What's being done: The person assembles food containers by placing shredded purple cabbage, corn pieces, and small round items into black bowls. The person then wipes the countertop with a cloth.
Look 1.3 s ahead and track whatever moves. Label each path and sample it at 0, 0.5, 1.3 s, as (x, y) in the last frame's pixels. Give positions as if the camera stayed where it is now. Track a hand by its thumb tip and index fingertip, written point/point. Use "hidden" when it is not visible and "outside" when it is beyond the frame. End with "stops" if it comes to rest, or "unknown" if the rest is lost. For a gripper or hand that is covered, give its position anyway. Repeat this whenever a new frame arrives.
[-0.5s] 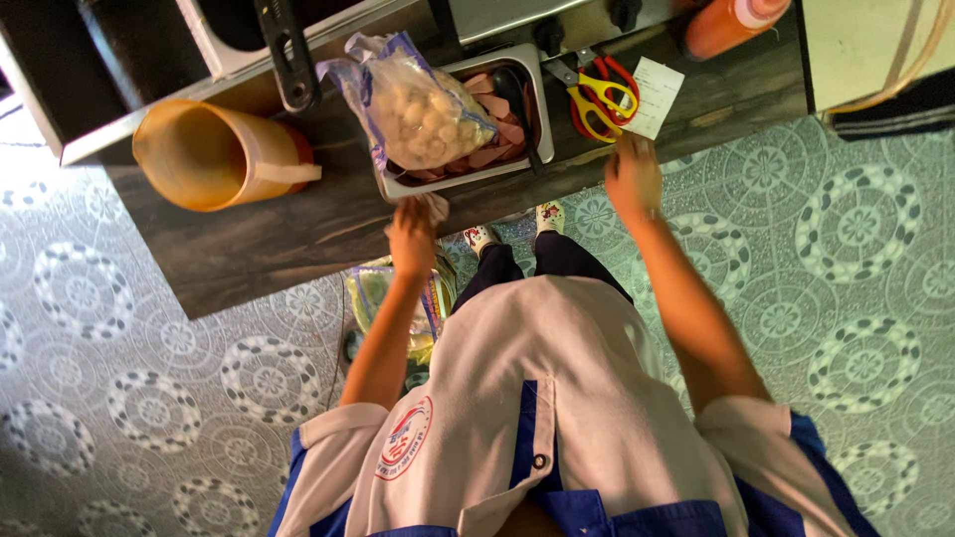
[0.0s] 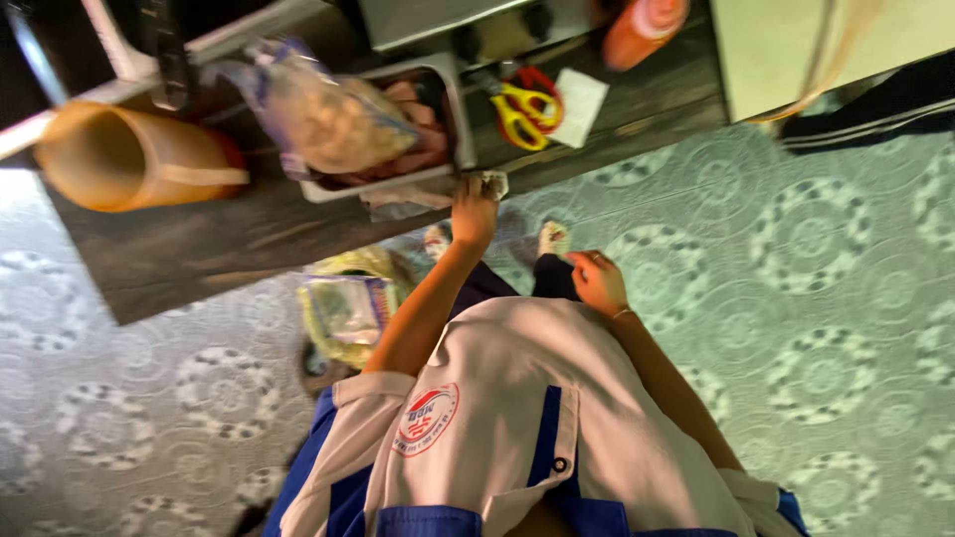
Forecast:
small crumpled white cloth: (491, 185) (581, 149) hidden
left hand: (509, 172)/(510, 149) (591, 136)/(593, 113) (337, 275)/(338, 269)
right hand: (563, 247)/(553, 231) (653, 248)/(643, 241) (539, 87)/(541, 95)

